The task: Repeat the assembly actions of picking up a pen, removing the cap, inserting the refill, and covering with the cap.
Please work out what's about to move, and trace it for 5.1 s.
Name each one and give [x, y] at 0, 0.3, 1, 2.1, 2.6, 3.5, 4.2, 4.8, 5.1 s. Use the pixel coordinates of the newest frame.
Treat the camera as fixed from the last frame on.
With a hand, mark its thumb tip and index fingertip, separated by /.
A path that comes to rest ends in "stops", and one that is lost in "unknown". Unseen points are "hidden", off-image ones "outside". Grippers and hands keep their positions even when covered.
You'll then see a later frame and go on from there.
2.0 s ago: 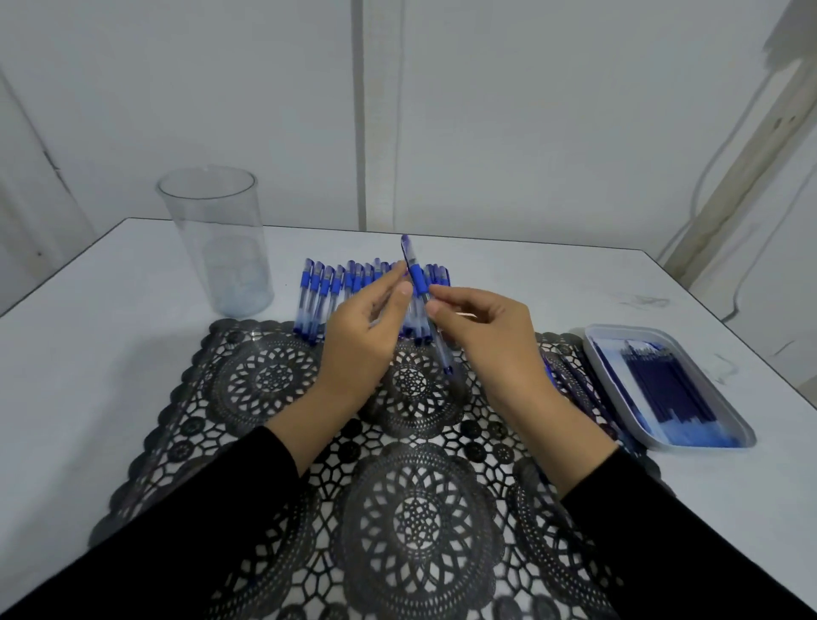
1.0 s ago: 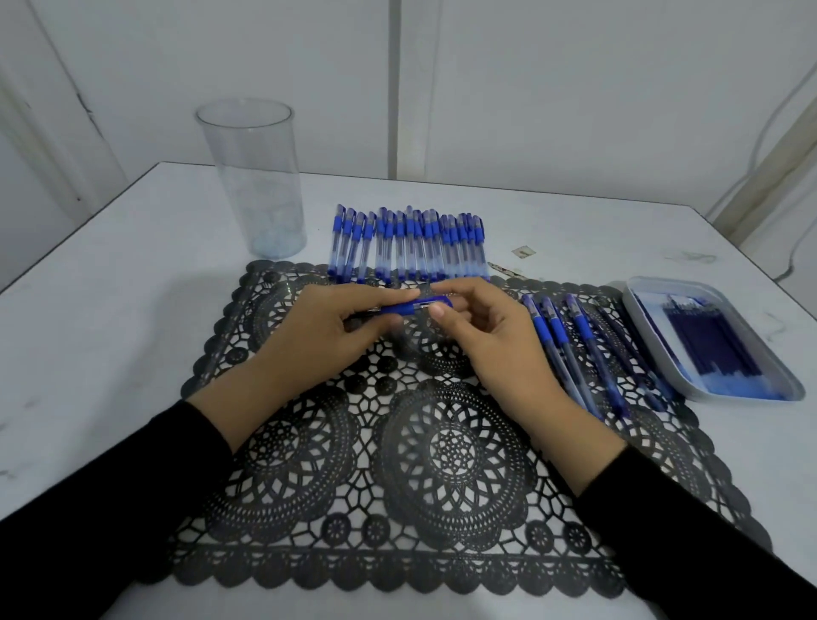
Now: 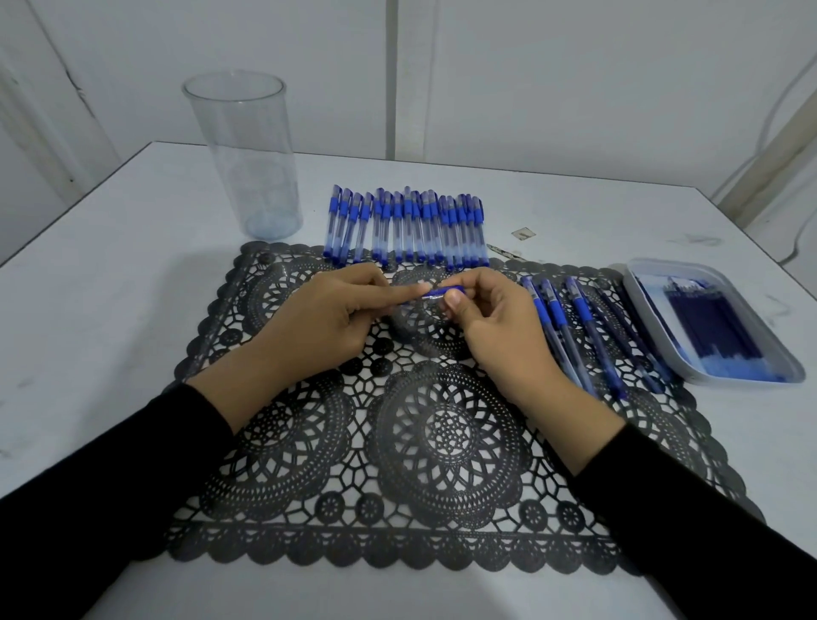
blue gel pen: [383, 304] [366, 277] [377, 284] [384, 296] [382, 297] [374, 288] [378, 286] [372, 272] [425, 261]
clear pen cap with blue clip: [446, 291] [445, 279] [430, 302] hidden [436, 305] stops
blue ink refill: hidden hidden hidden hidden hidden hidden [432, 275] [508, 228] [608, 242]
small silver pen tip: hidden [413, 268] [426, 275] [438, 291] [437, 296] [448, 290] hidden hidden hidden
left hand: [373, 302]/[422, 270] [381, 282]/[387, 255] [389, 288]/[395, 272] [398, 298]/[411, 279] [395, 299]/[408, 280] [385, 288]/[399, 270] [392, 287]/[402, 266] [385, 269]/[389, 250] [437, 263]/[446, 243]
right hand: [449, 291]/[440, 290] [461, 278]/[455, 284] [446, 291]/[442, 277] [437, 289]/[437, 277] [438, 294]/[436, 289] [453, 287]/[440, 284] [439, 283]/[440, 275] [566, 216]/[575, 199] [647, 193]/[640, 184]

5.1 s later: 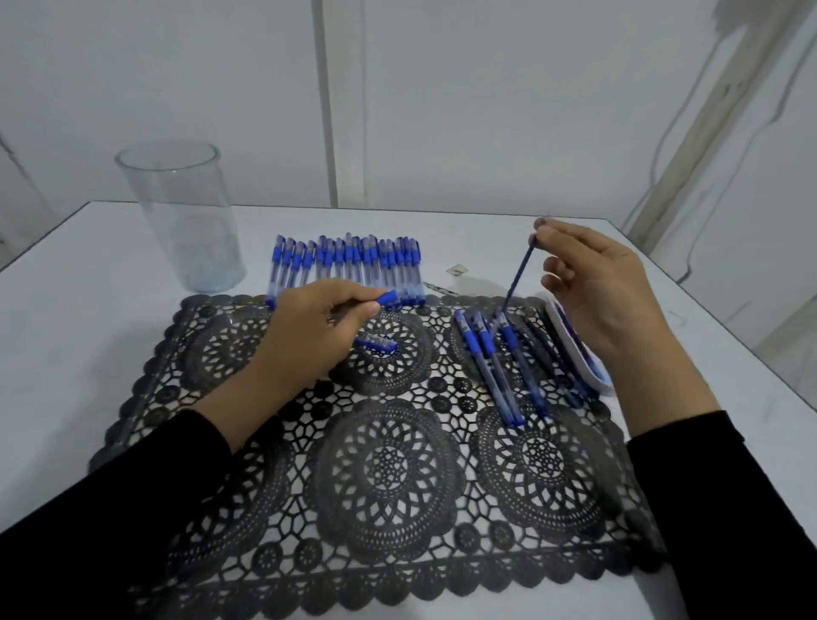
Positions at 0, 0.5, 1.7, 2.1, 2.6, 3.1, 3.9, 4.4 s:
blue gel pen: [360, 304] [454, 309] [512, 318] [511, 319] [504, 304] [459, 307] stops
blue ink refill: [517, 277] [543, 356] hidden hidden hidden hidden hidden hidden
blue ink refill: hidden hidden hidden [589, 351] [602, 289] [577, 257] [563, 264] [565, 264]
left hand: [372, 305]/[378, 286] [463, 307]/[470, 294] [522, 317]/[531, 303] [521, 317]/[531, 303] [516, 303]/[526, 288] [473, 308]/[482, 289] stops
right hand: [540, 235]/[535, 228] [529, 312]/[520, 317] [584, 330]/[576, 323] [585, 324]/[576, 319] [604, 281]/[597, 266] [587, 253]/[592, 242] [575, 258]/[577, 249] [573, 260]/[576, 253]

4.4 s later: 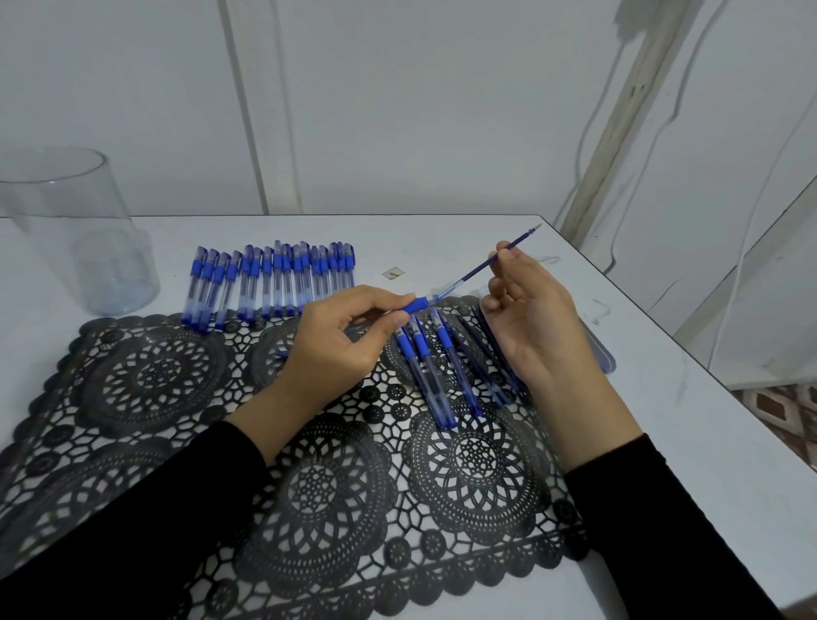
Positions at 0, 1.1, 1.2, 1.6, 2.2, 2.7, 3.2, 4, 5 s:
blue gel pen: [386, 314] [322, 319] [315, 319] [257, 327] [232, 344] [234, 345] [238, 346] [238, 346] [229, 341]
blue ink refill: [486, 263] [376, 294] [367, 297] hidden hidden hidden hidden hidden hidden
small silver pen tip: hidden hidden hidden hidden [320, 319] [304, 324] [300, 328] [297, 329] [286, 324]
left hand: [401, 315]/[409, 295] [336, 314]/[342, 293] [330, 318]/[335, 293] [273, 322]/[279, 302] [249, 343]/[258, 320] [252, 343]/[257, 321] [258, 346]/[263, 322] [255, 345]/[261, 324] [244, 340]/[251, 317]
right hand: [494, 259]/[496, 252] [404, 284]/[398, 278] [387, 292]/[389, 285] [342, 329]/[334, 321] [327, 322]/[320, 320] [315, 325]/[305, 320] [296, 332]/[295, 322] [299, 322]/[299, 329] [298, 345]/[300, 323]

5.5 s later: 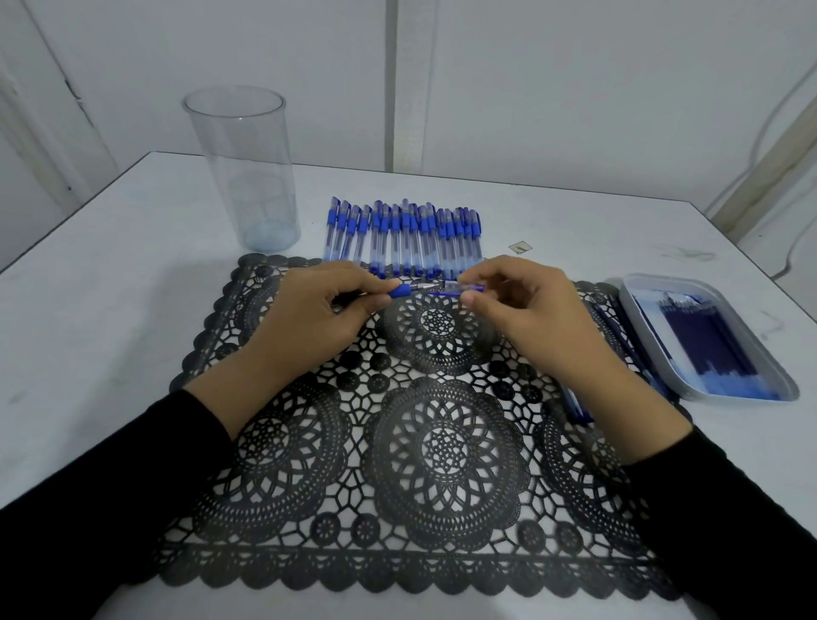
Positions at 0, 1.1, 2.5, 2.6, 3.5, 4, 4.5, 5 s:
blue gel pen: [370, 295] [388, 303] [548, 343] [548, 357] [545, 349] stops
clear pen cap with blue clip: [457, 289] [441, 299] [522, 272] [524, 301] [513, 302] [513, 302] [513, 302] hidden
blue gel pen: [477, 242] [477, 242] [477, 242] [477, 242] [477, 242] [485, 243] [490, 237] [442, 243]
clear pen cap with blue clip: [475, 217] [475, 217] [475, 217] [475, 217] [475, 217] [479, 216] [472, 200] [435, 174]
left hand: [385, 295]/[393, 275] [393, 303]/[404, 281] [433, 281]/[432, 249] [436, 277]/[440, 243] [445, 261]/[444, 227] [445, 263]/[439, 225] [445, 249]/[441, 214] [436, 240]/[431, 210]
right hand: [464, 295]/[458, 283] [443, 305]/[438, 292] [517, 257]/[512, 256] [513, 273]/[509, 275] [499, 247]/[496, 237] [494, 245]/[482, 239] [498, 238]/[489, 229] [447, 276]/[449, 247]

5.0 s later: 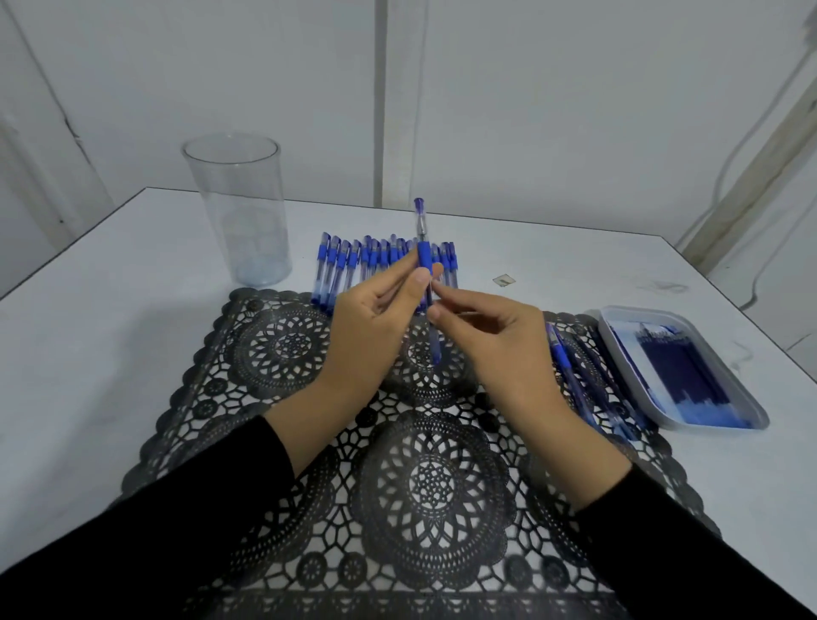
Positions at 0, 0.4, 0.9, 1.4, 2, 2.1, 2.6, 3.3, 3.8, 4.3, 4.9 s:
small silver pen tip: hidden hidden hidden hidden [394, 322] [397, 324] [425, 335] [417, 332] [417, 335] [417, 337] [444, 341]
blue gel pen: [428, 281] [367, 320] [366, 350] [358, 341] [348, 329] [350, 329] [374, 342] [366, 341] [368, 341] [366, 343] [359, 345]
clear pen cap with blue clip: [420, 217] [419, 304] [418, 345] [424, 336] [429, 346] stops
left hand: [422, 277]/[417, 249] [375, 320]/[387, 289] [384, 348]/[408, 322] [364, 336]/[390, 313] [368, 327]/[373, 309] [370, 327]/[375, 310] [396, 341]/[403, 318] [387, 337]/[393, 316] [387, 339]/[393, 317] [385, 343]/[393, 319] [378, 343]/[385, 321]
right hand: [433, 312]/[434, 284] [420, 326]/[430, 283] [412, 344]/[404, 339] [422, 340]/[419, 343] [434, 345]/[425, 332] [434, 346]/[426, 329] [430, 322]/[427, 339] [418, 323]/[423, 333] [412, 335]/[418, 335] [421, 334]/[418, 332] [447, 346]/[444, 339]

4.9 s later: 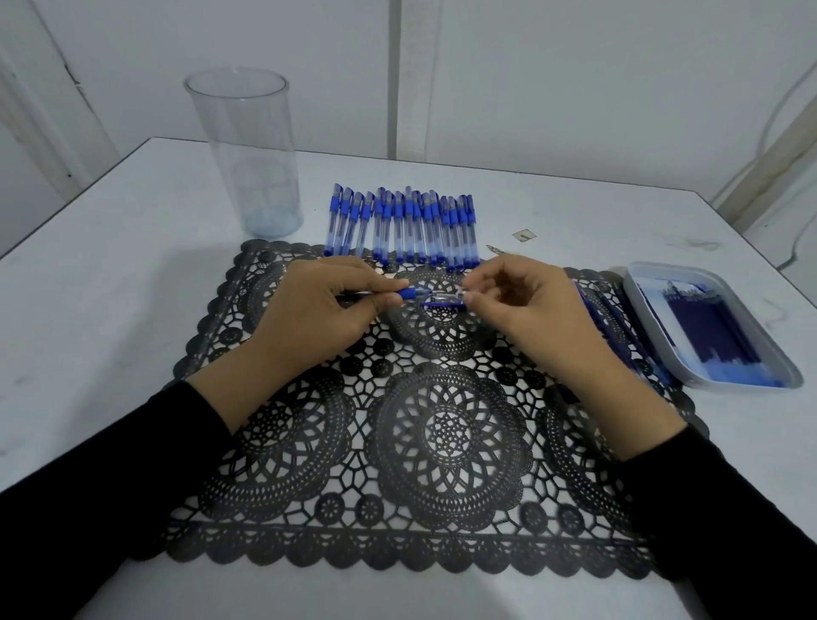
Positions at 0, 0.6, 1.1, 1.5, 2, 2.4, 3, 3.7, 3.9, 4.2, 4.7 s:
small silver pen tip: [462, 293] [448, 314] hidden hidden hidden hidden hidden hidden hidden hidden hidden
blue gel pen: [375, 294] [372, 290] [383, 290] [374, 284] [373, 270] [467, 273] [511, 279] [580, 293] stops
blue ink refill: hidden hidden hidden [437, 275] [509, 245] [630, 265] [619, 347] hidden hidden hidden hidden
left hand: [395, 294]/[401, 271] [392, 290]/[395, 264] [403, 290]/[409, 262] [395, 284]/[398, 258] [395, 267]/[397, 244] [490, 275]/[495, 253] [527, 280]/[534, 259] [600, 292]/[611, 272] [597, 298]/[607, 281] stops
right hand: [466, 298]/[463, 290] [452, 315]/[447, 308] [425, 302]/[424, 269] [466, 283]/[467, 270] [576, 238]/[583, 219] [678, 213]/[683, 203] [594, 288]/[594, 292] [667, 309]/[651, 307] [676, 312]/[657, 312] [674, 315]/[650, 308] [688, 311]/[662, 302]

